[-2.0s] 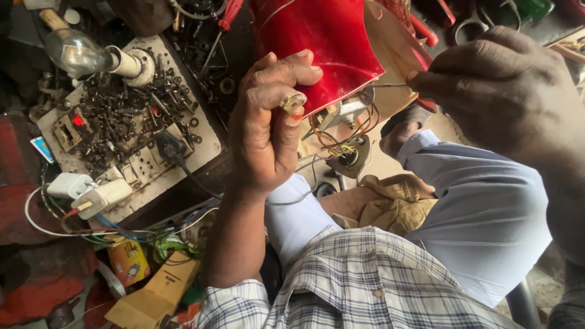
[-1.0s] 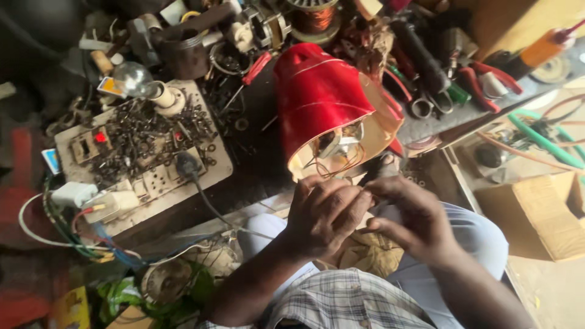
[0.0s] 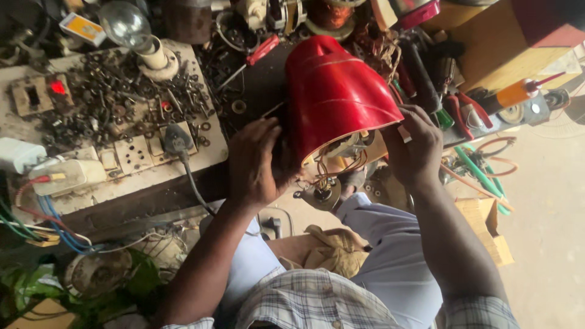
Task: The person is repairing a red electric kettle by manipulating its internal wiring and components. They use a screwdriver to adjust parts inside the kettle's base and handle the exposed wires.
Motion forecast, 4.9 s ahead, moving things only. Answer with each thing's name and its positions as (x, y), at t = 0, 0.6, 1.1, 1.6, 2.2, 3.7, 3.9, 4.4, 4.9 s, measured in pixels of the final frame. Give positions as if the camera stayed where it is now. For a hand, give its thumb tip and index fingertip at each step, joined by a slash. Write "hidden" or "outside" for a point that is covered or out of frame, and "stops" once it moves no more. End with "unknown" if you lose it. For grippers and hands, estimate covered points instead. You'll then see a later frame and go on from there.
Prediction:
red appliance housing with motor and wiring: (340, 102) (339, 102) (342, 103) (342, 108) (341, 110) (337, 112) (337, 112) (331, 107) (327, 102)
left hand: (301, 159)/(275, 125) (309, 175)/(280, 132) (309, 175)/(281, 133) (308, 177)/(281, 134) (309, 177)/(280, 135) (308, 177)/(279, 135) (311, 181)/(279, 137) (316, 184)/(283, 135) (322, 187)/(295, 142)
right hand: (384, 123)/(386, 107) (386, 126)/(384, 111) (394, 126)/(389, 112) (396, 131)/(399, 115) (402, 127)/(399, 118) (396, 129)/(395, 117) (394, 128)/(393, 114) (404, 128)/(408, 118) (422, 127)/(433, 117)

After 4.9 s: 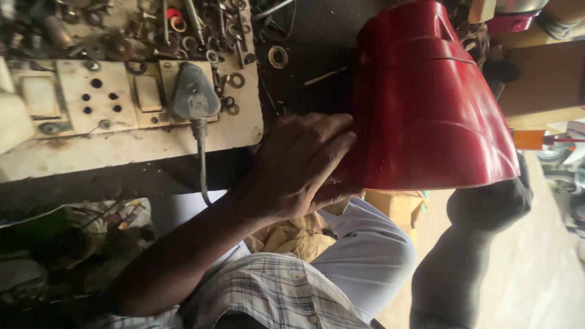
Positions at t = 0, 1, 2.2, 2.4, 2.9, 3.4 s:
red appliance housing with motor and wiring: (428, 105) (417, 111) (387, 131) (387, 132) (385, 132) (381, 134)
left hand: (358, 194)/(349, 135) (343, 186)/(333, 122) (325, 178)/(310, 116) stops
right hand: (471, 152)/(483, 143) (448, 149)/(461, 141) (426, 148)/(433, 135) (430, 147)/(434, 135) (430, 149)/(430, 140) (422, 142)/(424, 133)

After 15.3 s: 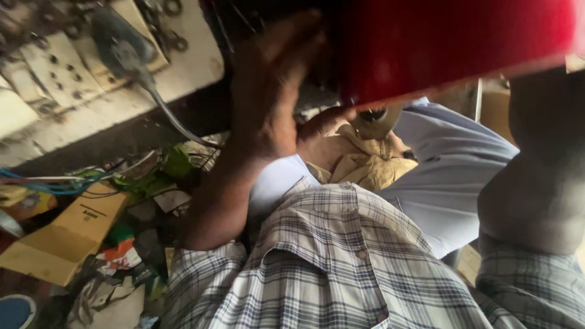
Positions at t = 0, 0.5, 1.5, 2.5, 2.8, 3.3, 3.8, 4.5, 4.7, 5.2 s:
red appliance housing with motor and wiring: (448, 46) (410, 10) outside outside outside outside outside outside outside outside
small brass component: hidden hidden (484, 79) (468, 86) (467, 89) (456, 94) (439, 100) (455, 105) (447, 104) (441, 83)
left hand: (354, 111)/(312, 39) (332, 96)/(288, 41) (382, 79)/outside (364, 65)/outside (362, 57)/outside (356, 41)/outside (365, 37)/outside (344, 8)/outside (344, 9)/outside (346, 102)/(341, 64)
right hand: (483, 51)/outside (476, 1)/outside (473, 80)/(503, 67) (451, 91)/(480, 76) (450, 95)/(481, 79) (439, 101)/(466, 82) (426, 112)/(450, 93) (438, 114)/(468, 94) (433, 116)/(462, 94) (436, 103)/(461, 86)

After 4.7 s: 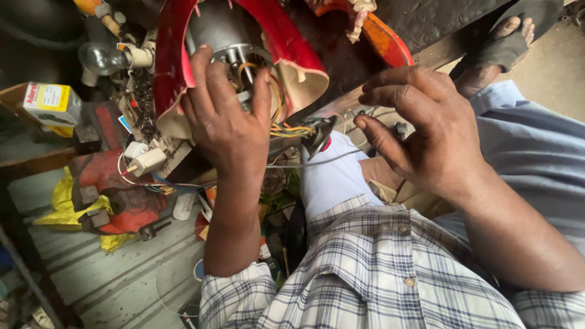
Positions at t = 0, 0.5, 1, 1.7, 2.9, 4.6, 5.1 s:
red appliance housing with motor and wiring: (236, 55) (230, 40) (258, 11) outside outside (317, 21) (266, 25)
small brass component: (367, 111) (373, 90) (361, 95) hidden hidden hidden hidden
left hand: (264, 69)/(221, 63) (280, 128)/(236, 110) (258, 79)/(247, 84) (270, 68)/(274, 69) outside outside (293, 70)/(245, 33)
right hand: (364, 123)/(372, 98) (382, 108)/(393, 87) (381, 103)/(379, 81) (359, 95)/(358, 26) (336, 135)/(340, 87) outside (340, 44)/(327, 40)

